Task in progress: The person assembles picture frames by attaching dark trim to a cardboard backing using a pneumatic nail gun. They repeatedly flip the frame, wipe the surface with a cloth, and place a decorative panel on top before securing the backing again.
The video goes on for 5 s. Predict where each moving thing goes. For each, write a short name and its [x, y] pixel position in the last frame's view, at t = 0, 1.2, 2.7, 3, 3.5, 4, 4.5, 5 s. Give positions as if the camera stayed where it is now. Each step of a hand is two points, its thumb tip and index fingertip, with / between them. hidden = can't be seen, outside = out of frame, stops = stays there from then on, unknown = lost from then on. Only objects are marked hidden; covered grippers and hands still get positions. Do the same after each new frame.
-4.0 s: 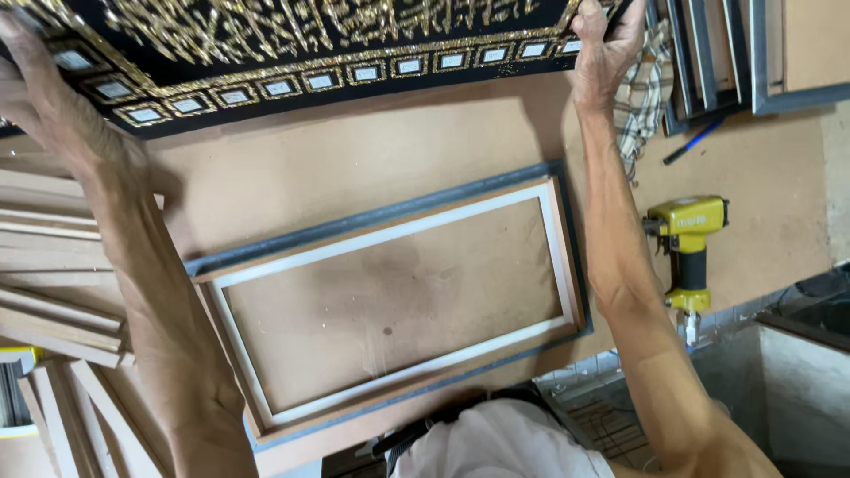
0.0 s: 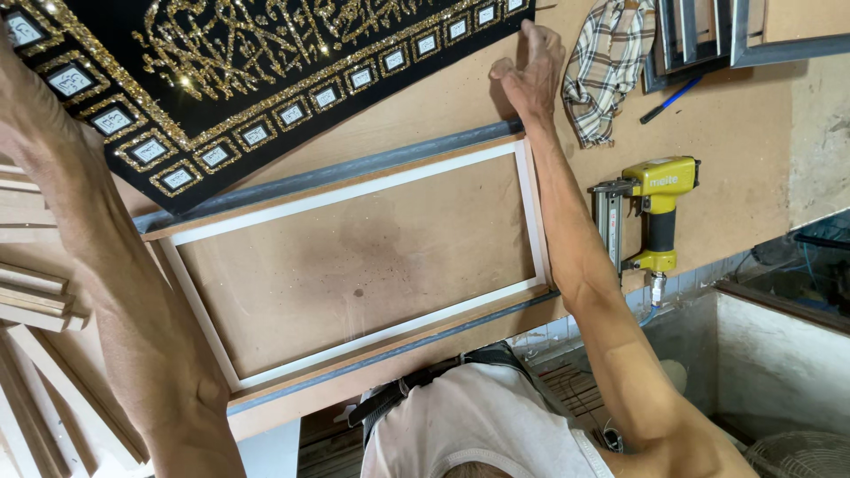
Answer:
black and gold calligraphy panel with brown backing: [259, 60] [357, 75] [369, 235] [365, 247] [366, 249] [362, 243] [363, 231] [372, 233]
left hand: outside outside/[13, 125] [212, 325]/[186, 310] [192, 239]/[154, 211] [189, 225]/[177, 202] [226, 302]/[163, 284] [288, 360]/[207, 335] [285, 359]/[207, 335]
right hand: [486, 67]/[513, 14] [636, 31]/[575, 26] [536, 252]/[550, 213] [542, 278]/[550, 245] [538, 274]/[549, 250] [509, 176]/[530, 123] [503, 143]/[511, 90] [504, 151]/[523, 86]

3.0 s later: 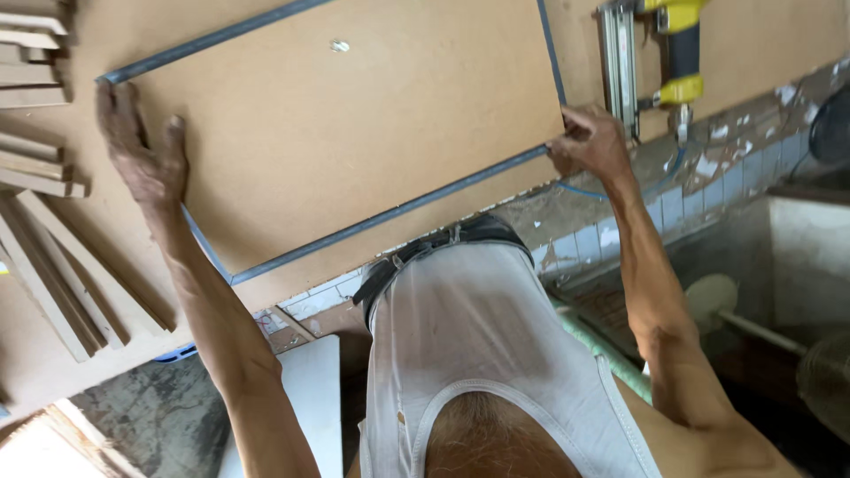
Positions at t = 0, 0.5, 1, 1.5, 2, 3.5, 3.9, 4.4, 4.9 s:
black and gold calligraphy panel with brown backing: [352, 117] [354, 121] [349, 113] [350, 103] [359, 104] [345, 139] [352, 149] stops
dark-trimmed glass picture frame: [352, 117] [358, 120] [348, 112] [339, 108] [349, 109] [350, 124] [356, 135] [354, 125] [355, 127]
yellow pneumatic nail gun: [664, 46] [664, 46] [664, 46] [664, 46] [664, 46] [627, 135] [629, 149] [634, 79] [616, 34]
left hand: [175, 113]/[130, 82] [171, 103]/[152, 74] [220, 180]/[159, 170] [295, 248]/[211, 223] [291, 247]/[212, 225] [533, 22]/[497, 4] [539, 26]/[511, 29] [518, 14]/outside [515, 27]/outside
right hand: [552, 147]/[558, 105] [548, 144]/[557, 114] [501, 21]/outside outside outside [656, 168]/[647, 136] [665, 182]/[653, 128] [661, 110]/[665, 81] [644, 74]/[640, 31]

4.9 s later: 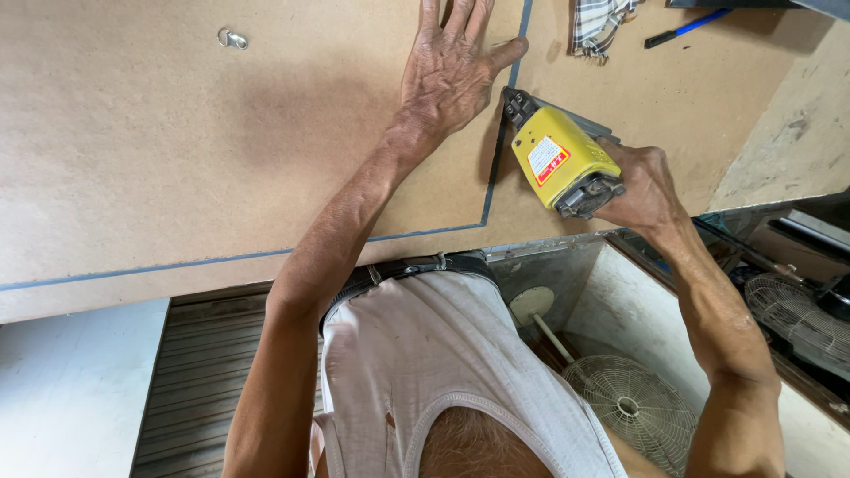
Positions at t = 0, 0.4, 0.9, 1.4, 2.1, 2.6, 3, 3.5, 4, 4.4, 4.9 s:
black and gold calligraphy panel with brown backing: [239, 113] [239, 113] [220, 96] [243, 110] [246, 125] [231, 132] [248, 133] [213, 130] [175, 120] [170, 117] [106, 135]
dark-trimmed glass picture frame: [239, 113] [239, 113] [220, 96] [243, 110] [246, 125] [231, 132] [248, 133] [213, 130] [175, 120] [170, 117] [106, 135]
yellow pneumatic nail gun: [562, 159] [568, 153] [582, 155] [563, 89] [574, 89] [418, 82] [408, 70] [257, 61] outside [27, 8] outside
left hand: [480, 61]/[519, 39] [481, 61]/[521, 40] outside [334, 63]/outside [343, 84]/outside [344, 80]/outside [349, 75]/outside [162, 56]/outside [140, 47]/outside [136, 38]/outside [48, 108]/outside
right hand: [568, 192]/[583, 148] [576, 187]/[588, 159] [562, 182]/[558, 142] [546, 118]/[545, 77] [551, 127]/[558, 95] [421, 146]/[421, 100] [414, 137]/[417, 91] [309, 129]/[307, 77] [137, 92]/[118, 24] [155, 98]/[135, 33] [36, 137]/[2, 56]

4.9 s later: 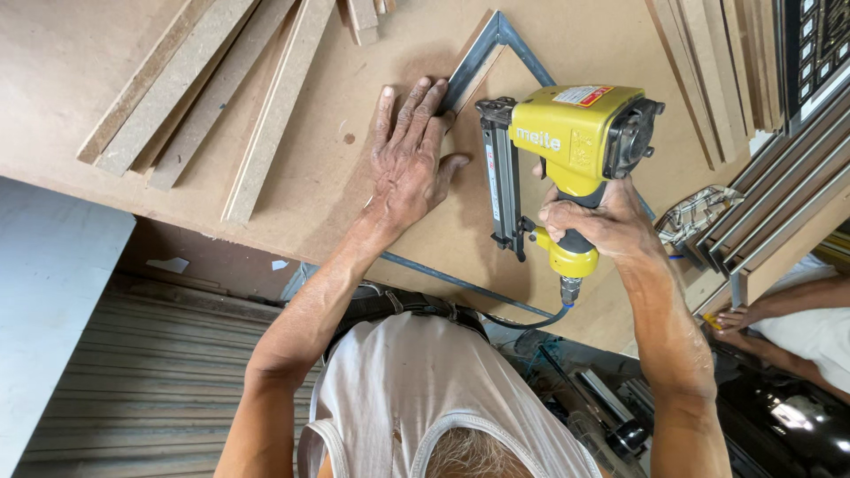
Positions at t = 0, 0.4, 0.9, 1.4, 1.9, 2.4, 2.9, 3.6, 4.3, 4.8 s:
black and gold calligraphy panel with brown backing: [511, 206] [517, 204] [522, 210] [524, 236] [521, 236] [515, 226] [513, 213] [479, 214] [433, 193] [430, 191]
dark-trimmed glass picture frame: [511, 206] [517, 204] [522, 210] [517, 237] [521, 236] [509, 226] [508, 213] [477, 218] [430, 196] [427, 195]
yellow pneumatic nail gun: [568, 166] [567, 157] [532, 220] [493, 246] [492, 246] [484, 300] [488, 319] [494, 340] [532, 365] [534, 359]
left hand: [465, 164]/[448, 117] [465, 162]/[450, 116] [431, 208]/[413, 170] [410, 221]/[396, 195] [413, 214]/[399, 188] [388, 238]/[413, 219] [384, 233]/[406, 216] [441, 269]/[472, 253] [477, 282]/[507, 275] [489, 292]/[515, 280]
right hand: [547, 214]/[544, 170] [544, 208]/[545, 165] [524, 267]/[517, 222] [491, 277]/[484, 236] [487, 276]/[483, 239] [469, 326]/[473, 316] [468, 345]/[473, 340] [476, 367]/[480, 360] [509, 389]/[517, 362] [511, 383]/[519, 354]

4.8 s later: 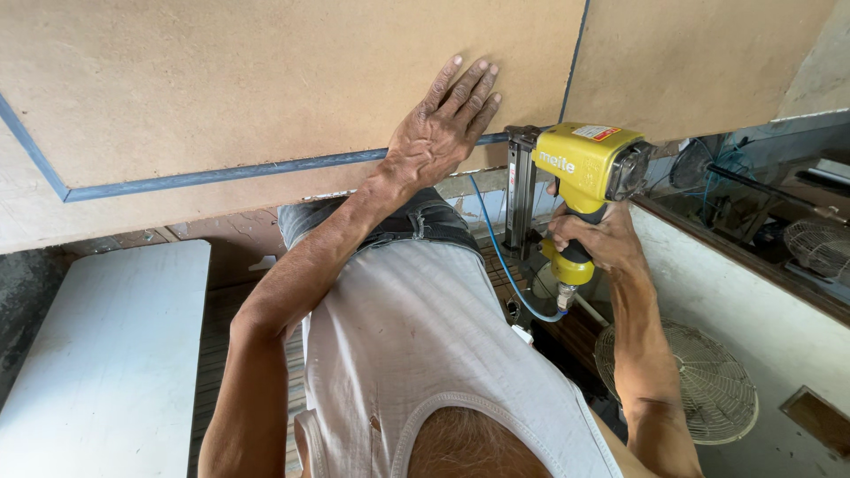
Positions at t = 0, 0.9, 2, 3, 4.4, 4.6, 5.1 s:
black and gold calligraphy panel with brown backing: [292, 53] outside outside outside outside outside hidden
dark-trimmed glass picture frame: [292, 60] outside outside outside outside outside hidden
yellow pneumatic nail gun: [575, 186] [665, 40] hidden [661, 20] stops
left hand: [470, 132]/[496, 94] outside unknown
right hand: [557, 231]/[554, 189] [613, 24]/outside [679, 91]/[676, 97] outside outside outside outside

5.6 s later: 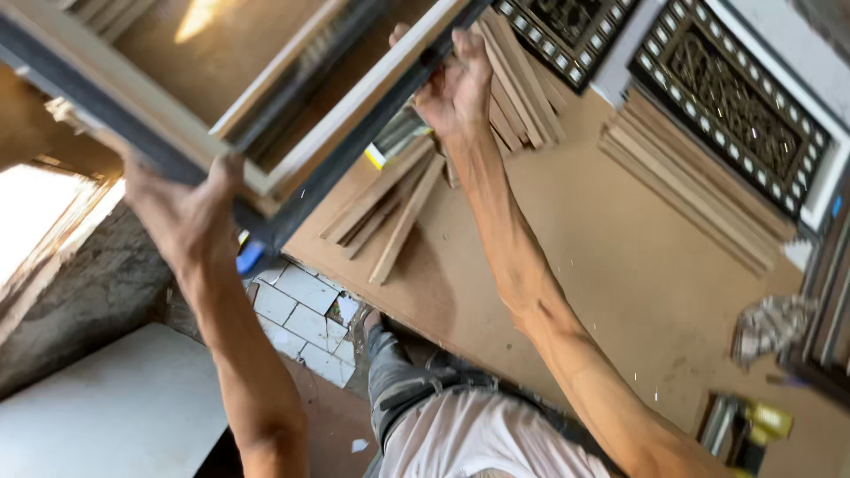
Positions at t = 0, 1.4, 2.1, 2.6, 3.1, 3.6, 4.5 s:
dark-trimmed glass picture frame: [239, 73] [557, 299] [574, 301] [590, 305] [608, 310] [573, 301] [603, 303]
plaid cloth: [773, 328] hidden [643, 355] [518, 272] [481, 275] [611, 411] [479, 276]
left hand: [227, 160]/[177, 127] [448, 219]/[447, 197] [481, 195]/[476, 181] unknown

